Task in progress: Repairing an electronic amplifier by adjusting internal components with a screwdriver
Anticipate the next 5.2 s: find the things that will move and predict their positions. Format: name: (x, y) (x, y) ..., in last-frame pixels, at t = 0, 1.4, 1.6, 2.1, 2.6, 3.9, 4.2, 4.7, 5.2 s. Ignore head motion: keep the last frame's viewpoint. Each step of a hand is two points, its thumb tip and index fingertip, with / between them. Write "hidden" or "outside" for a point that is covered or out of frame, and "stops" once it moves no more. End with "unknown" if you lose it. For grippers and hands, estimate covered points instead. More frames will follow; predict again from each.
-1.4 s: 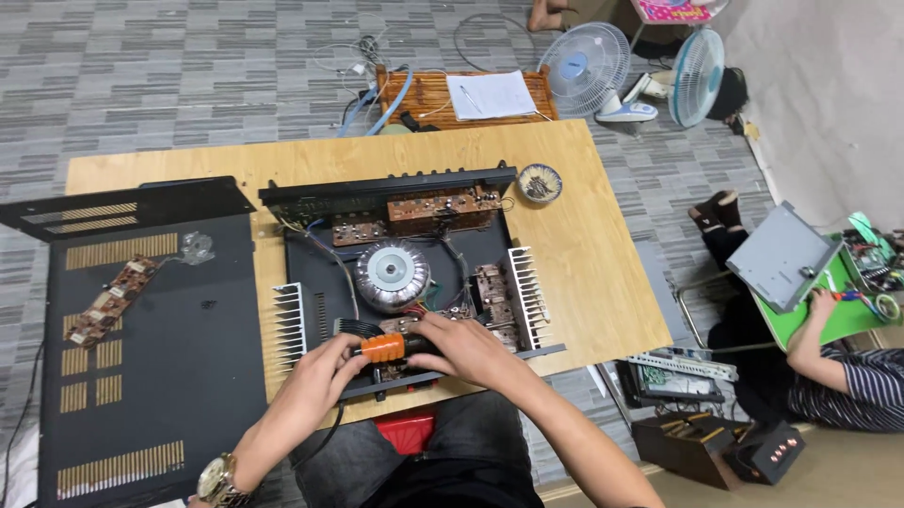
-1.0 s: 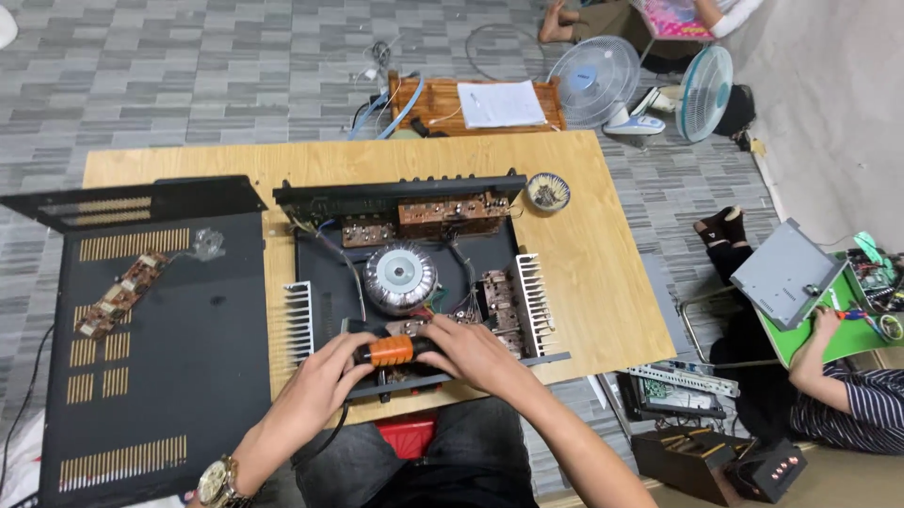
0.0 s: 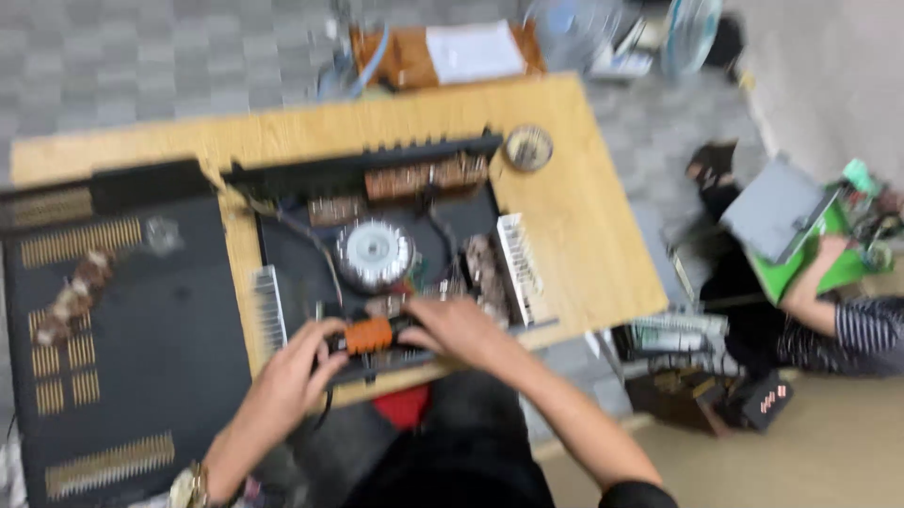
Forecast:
left hand: (344, 360)/(346, 327) (360, 362)/(354, 317) (359, 351)/(353, 329) (358, 349)/(351, 333) (362, 345)/(354, 325) (364, 360)/(363, 331) (364, 343)/(354, 324) (362, 341)/(355, 318) (358, 335)/(358, 325)

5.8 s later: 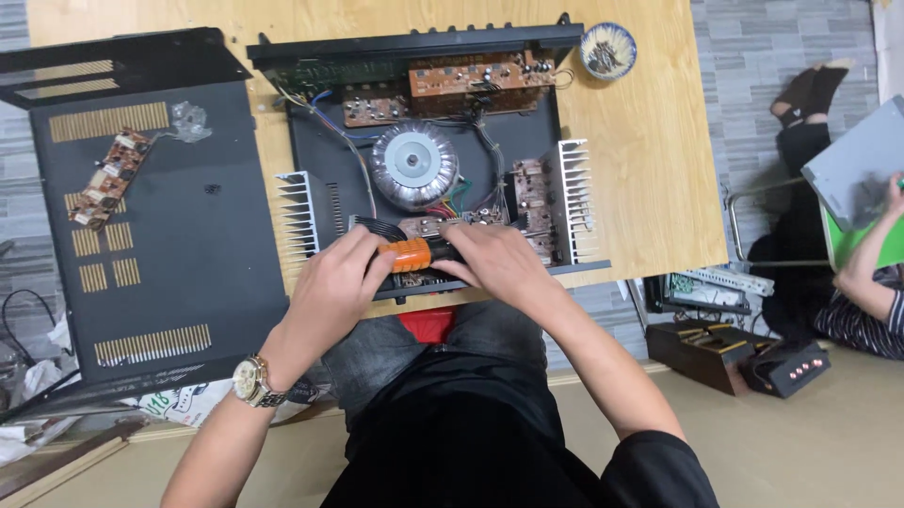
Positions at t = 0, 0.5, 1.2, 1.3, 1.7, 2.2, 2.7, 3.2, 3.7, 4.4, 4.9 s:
orange and black screwdriver: (420, 253) (419, 258) (695, 214) (691, 212) (640, 183) (625, 174) (630, 174) (632, 174) (628, 173) stops
left hand: (397, 255)/(386, 255) (395, 261)/(384, 264) (548, 243)/(546, 223) (554, 241)/(548, 218) (550, 236)/(546, 223) (556, 243)/(550, 225) (553, 240)/(552, 217) (554, 238)/(557, 216) (555, 239)/(552, 221) stops
right hand: (441, 263)/(441, 233) (439, 271)/(438, 239) (721, 235)/(648, 225) (696, 234)/(649, 224) (648, 199)/(605, 202) (637, 185)/(593, 187) (644, 190)/(599, 187) (647, 189)/(602, 184) (642, 187)/(598, 184) stops

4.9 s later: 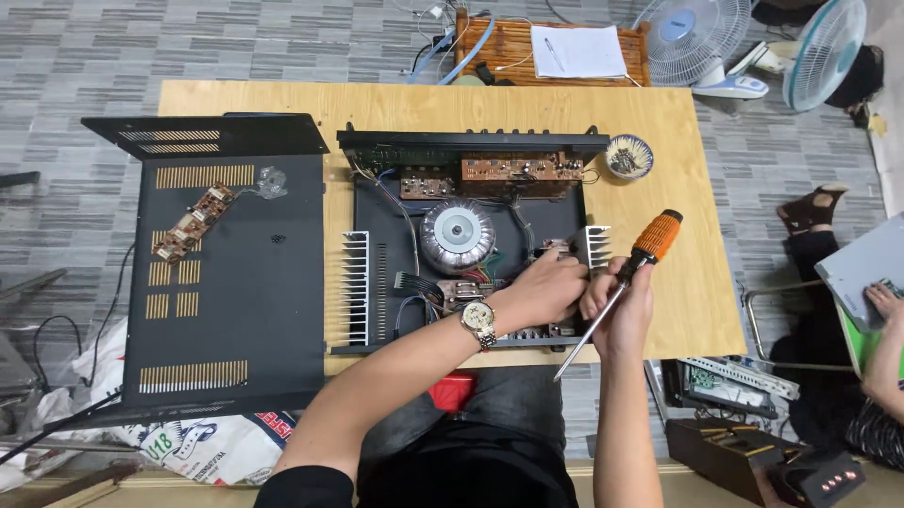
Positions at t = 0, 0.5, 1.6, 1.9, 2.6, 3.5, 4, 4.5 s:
right hand: (653, 267)/(612, 263) (655, 268)/(613, 265) (657, 269)/(614, 266) (655, 269)/(611, 269) (652, 265)/(610, 264) (669, 279)/(624, 272) stops

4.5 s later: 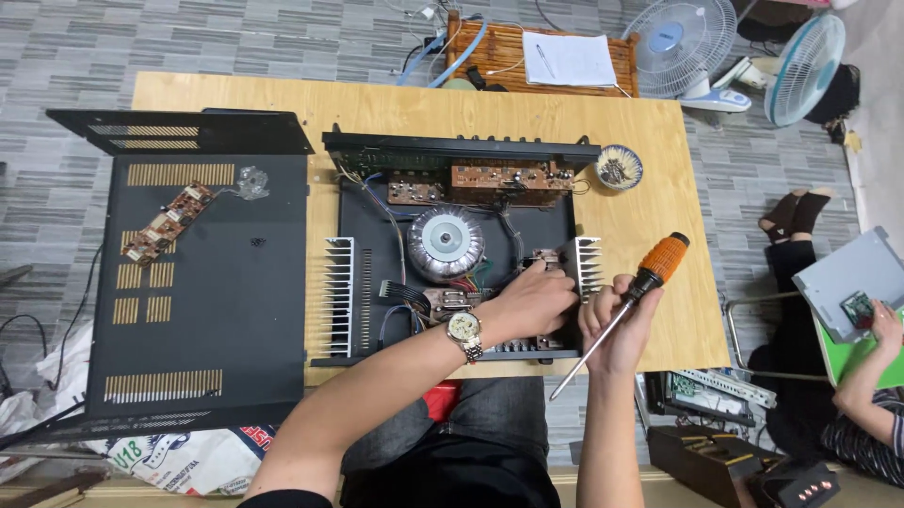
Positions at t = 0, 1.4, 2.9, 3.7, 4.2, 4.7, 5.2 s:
left hand: (563, 322)/(562, 307) (565, 325)/(563, 306) (557, 320)/(558, 304) (560, 307)/(557, 307) (566, 309)/(566, 302) (360, 202)/(365, 205) (246, 225)/(220, 241)

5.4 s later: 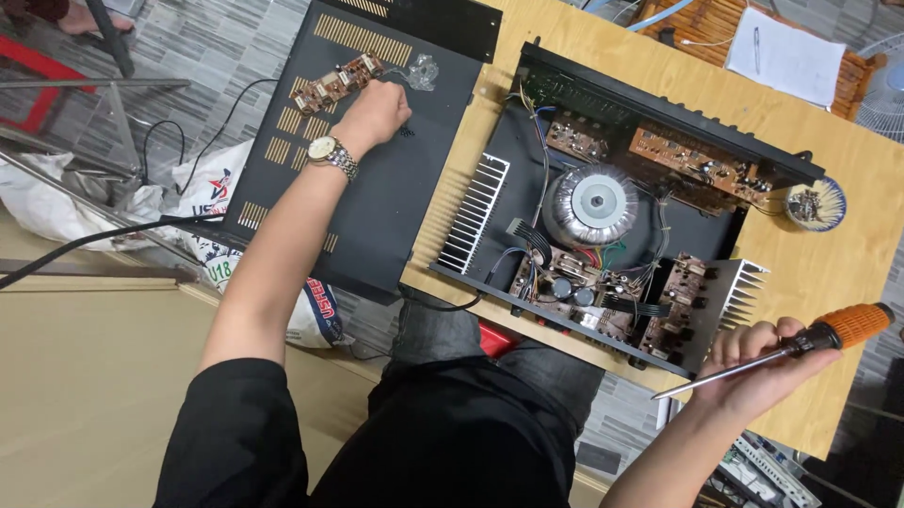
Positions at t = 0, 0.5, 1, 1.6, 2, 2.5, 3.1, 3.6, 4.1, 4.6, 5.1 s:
orange and black screwdriver: (826, 333) outside (572, 255) (586, 263) (586, 261) (583, 260) (578, 256) (572, 251) (574, 253) (578, 256) (586, 257)
left hand: (407, 109)/(399, 122) (434, 97)/(429, 103) (506, 263)/(534, 222) (540, 256)/(559, 239) (540, 254)/(559, 237) (538, 254)/(556, 234) (539, 250)/(552, 234) (543, 243)/(548, 230) (528, 238)/(539, 224) (546, 237)/(545, 236) (539, 253)/(557, 231)
right hand: (834, 359)/(782, 333) outside/(876, 332) (580, 274)/(588, 246) (593, 278)/(598, 251) (595, 277)/(601, 250) (591, 277)/(597, 251) (587, 277)/(597, 245) (580, 270)/(583, 250) (567, 275)/(593, 248) (566, 276)/(592, 247) (583, 273)/(606, 237)

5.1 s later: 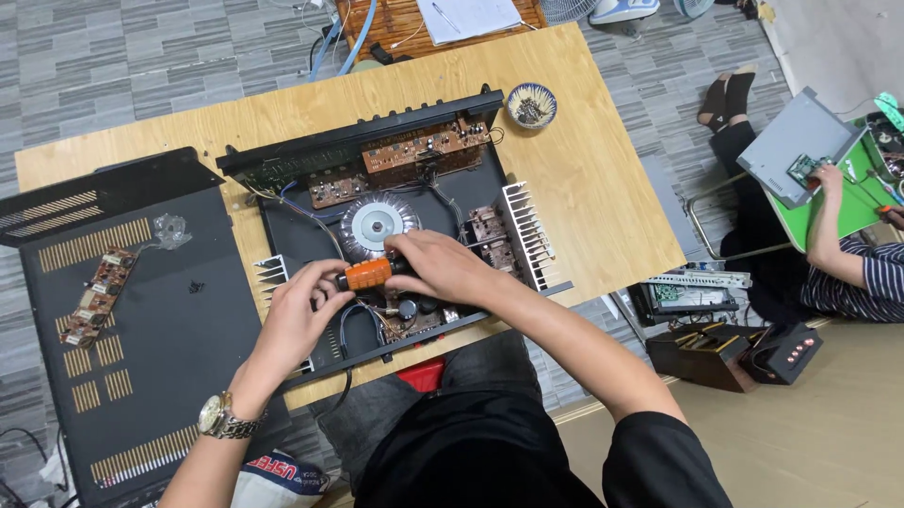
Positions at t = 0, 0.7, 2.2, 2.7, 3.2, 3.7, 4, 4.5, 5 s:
left hand: (345, 296)/(345, 269) (353, 288)/(342, 260) (364, 297)/(341, 277) (352, 287)/(345, 272) (348, 284)/(338, 271) (349, 295)/(341, 274) stops
right hand: (386, 285)/(384, 244) (394, 282)/(388, 243) (386, 287)/(377, 260) (379, 295)/(370, 252) (373, 297)/(361, 246) (369, 292)/(366, 249) (371, 295)/(368, 259) stops

